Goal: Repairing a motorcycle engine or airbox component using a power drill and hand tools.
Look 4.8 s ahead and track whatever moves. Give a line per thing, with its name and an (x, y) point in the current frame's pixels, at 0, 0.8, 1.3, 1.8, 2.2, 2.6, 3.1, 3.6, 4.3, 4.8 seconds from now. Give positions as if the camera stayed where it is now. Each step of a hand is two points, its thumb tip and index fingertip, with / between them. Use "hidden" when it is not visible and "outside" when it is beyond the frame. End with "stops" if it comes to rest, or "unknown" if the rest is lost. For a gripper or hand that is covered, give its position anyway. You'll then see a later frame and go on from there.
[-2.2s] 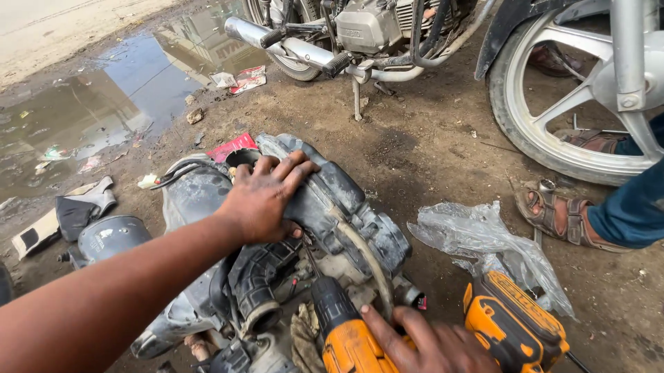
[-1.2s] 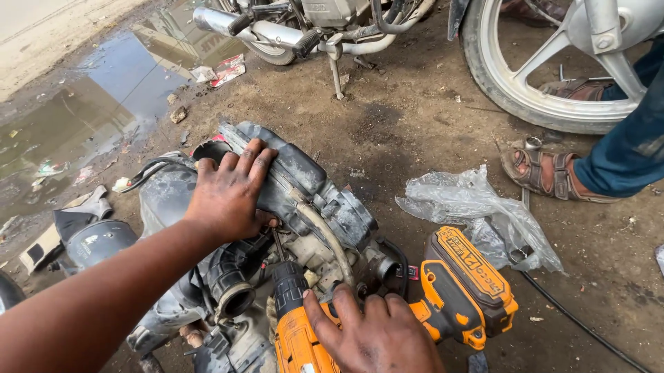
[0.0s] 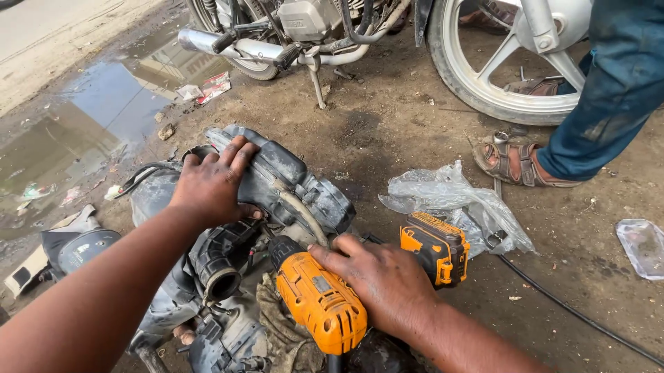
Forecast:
orange cordless drill: (348, 285) (349, 296) (359, 292) (357, 286) (362, 284) (358, 283) (360, 276) (359, 287) (367, 270) (368, 270)
right hand: (341, 288)/(311, 245) (348, 322)/(338, 251) (357, 305)/(352, 264) (361, 303)/(350, 260) (364, 294)/(351, 256) (358, 294)/(353, 259) (367, 293)/(350, 253) (359, 295)/(353, 257) (370, 279)/(357, 241) (369, 274)/(363, 244)

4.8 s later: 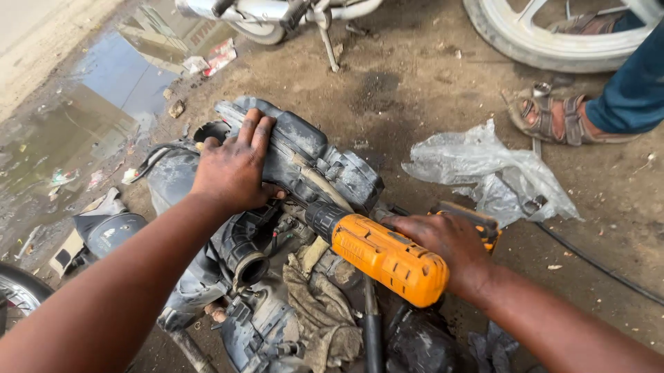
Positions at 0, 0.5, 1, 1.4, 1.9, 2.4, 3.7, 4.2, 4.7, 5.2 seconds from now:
orange cordless drill: (392, 254) (401, 270) (385, 252) (390, 259) (422, 296) (436, 261) (378, 266) (367, 277) (318, 327) (297, 328)
dusty grey plastic airbox: (301, 153) (298, 158) (301, 155) (296, 159) (297, 158) (292, 155) (285, 159) (280, 164) (283, 166) (289, 158)
left hand: (275, 201)/(265, 116) (274, 203)/(266, 119) (277, 209)/(266, 118) (277, 208)/(266, 122) (278, 206)/(267, 119) (277, 208)/(263, 121) (260, 208)/(262, 124) (256, 208)/(259, 122) (263, 207)/(262, 120) (266, 199)/(266, 117)
right hand: (394, 258)/(386, 226) (403, 286)/(386, 240) (392, 263)/(372, 222) (399, 257)/(375, 222) (421, 301)/(400, 251) (439, 274)/(432, 232) (377, 272)/(365, 234) (372, 282)/(352, 237) (310, 315)/(291, 275) (287, 321)/(264, 275)

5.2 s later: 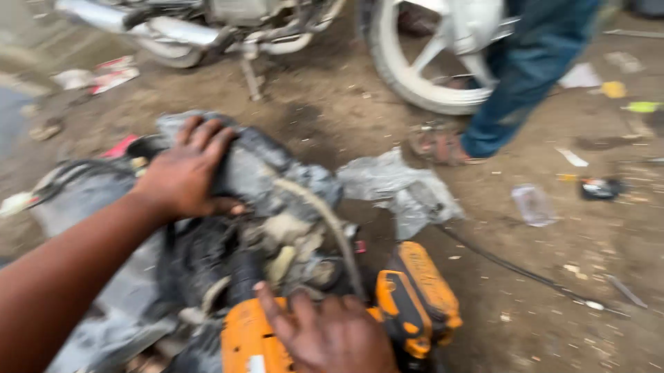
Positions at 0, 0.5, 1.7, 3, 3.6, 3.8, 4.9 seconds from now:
orange cordless drill: (311, 329) (470, 313) hidden hidden hidden hidden hidden
dusty grey plastic airbox: (259, 166) (237, 170) (257, 166) (244, 168) (234, 166) (230, 161) (242, 165)
black ribbed rubber intake hose: (202, 264) (202, 264) (202, 264) (202, 264) hidden hidden (224, 275)
left hand: (237, 211)/(232, 125) (229, 211)/(219, 133) (238, 215)/(222, 126) (242, 218)/(208, 124) (228, 225)/(219, 226) (228, 223)/(218, 225) (248, 206)/(212, 214)
right hand: (297, 326)/(267, 283) (426, 319)/(425, 271) (458, 232)/(452, 212) (286, 174)/(291, 163) (289, 165)/(292, 157) (289, 165)/(292, 156) (333, 182)/(328, 164)

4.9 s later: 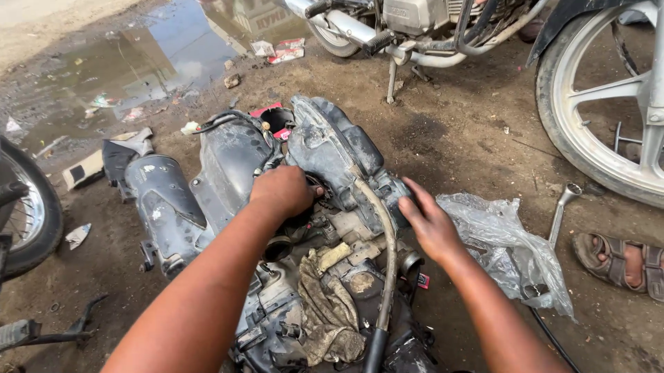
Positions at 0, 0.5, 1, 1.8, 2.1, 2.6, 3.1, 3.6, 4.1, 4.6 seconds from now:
small grey rag: hidden hidden (526, 253) (314, 157) (319, 145) (322, 128) (339, 126) (325, 129) (318, 139) (308, 132)
dusty grey plastic airbox: (337, 157) (342, 165) (342, 165) (319, 129) (320, 127) (321, 132) (330, 139) (316, 134) (312, 139) (311, 131)
black ribbed rubber intake hose: (280, 236) (268, 233) (277, 237) (275, 231) (279, 234) (281, 215) (283, 228) (271, 230) (265, 233) (258, 226)
left hand: (323, 192)/(295, 186) (312, 194)/(276, 190) (319, 193)/(291, 185) (305, 197)/(296, 190) (309, 196)/(296, 186) (312, 191)/(292, 179) (315, 186)/(297, 191) (310, 187)/(288, 191) (302, 188)/(278, 195) (295, 182)/(288, 183)

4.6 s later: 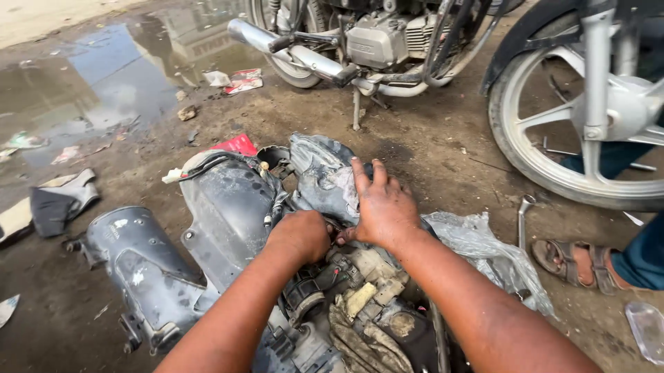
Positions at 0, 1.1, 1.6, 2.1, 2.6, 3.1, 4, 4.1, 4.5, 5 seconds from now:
small grey rag: (345, 188) (351, 195) (352, 198) (351, 198) (572, 364) outside (470, 343) (417, 334) (423, 276) (428, 221)
dusty grey plastic airbox: (332, 181) (345, 186) (349, 187) (348, 191) (361, 201) (363, 199) (358, 191) (362, 187) (360, 187) (354, 184)
black ribbed rubber intake hose: (303, 290) (303, 261) stops
left hand: (327, 236)/(316, 236) (334, 233)/(353, 157) (335, 237)/(352, 158) (334, 237)/(351, 159) (337, 238)/(354, 157) (336, 238)/(357, 159) (337, 228)/(354, 147) (337, 226)/(355, 147) (335, 224)/(355, 147) (325, 221)/(357, 151)
right hand: (347, 247)/(364, 159) (338, 240)/(373, 161) (339, 239)/(369, 165) (340, 239)/(368, 170) (600, 332)/(622, 316) (586, 365)/(584, 355) (463, 348)/(457, 322) (427, 346)/(421, 320) (361, 237)/(395, 175) (339, 231)/(378, 158)

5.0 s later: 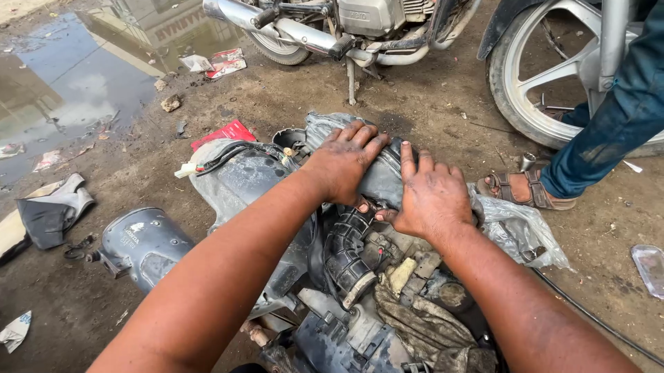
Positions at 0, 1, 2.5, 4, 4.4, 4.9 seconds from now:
small grey rag: (475, 203) (471, 208) (476, 217) (474, 215) (471, 209) (473, 207)
dusty grey plastic airbox: (384, 171) (386, 171) (380, 176) (370, 174) (366, 166) (364, 166)
black ribbed rubber intake hose: (350, 254) (350, 254) (354, 278) (347, 279) (352, 280) (357, 281)
left hand: (359, 213)/(386, 136) (369, 215)/(385, 136) (375, 234)/(335, 221) (384, 242)/(350, 229) stops
right hand: (378, 223)/(411, 141) (375, 222)/(410, 144) (377, 237)/(410, 148) (366, 231)/(408, 150) (368, 226)/(407, 143) (369, 218)/(402, 139)

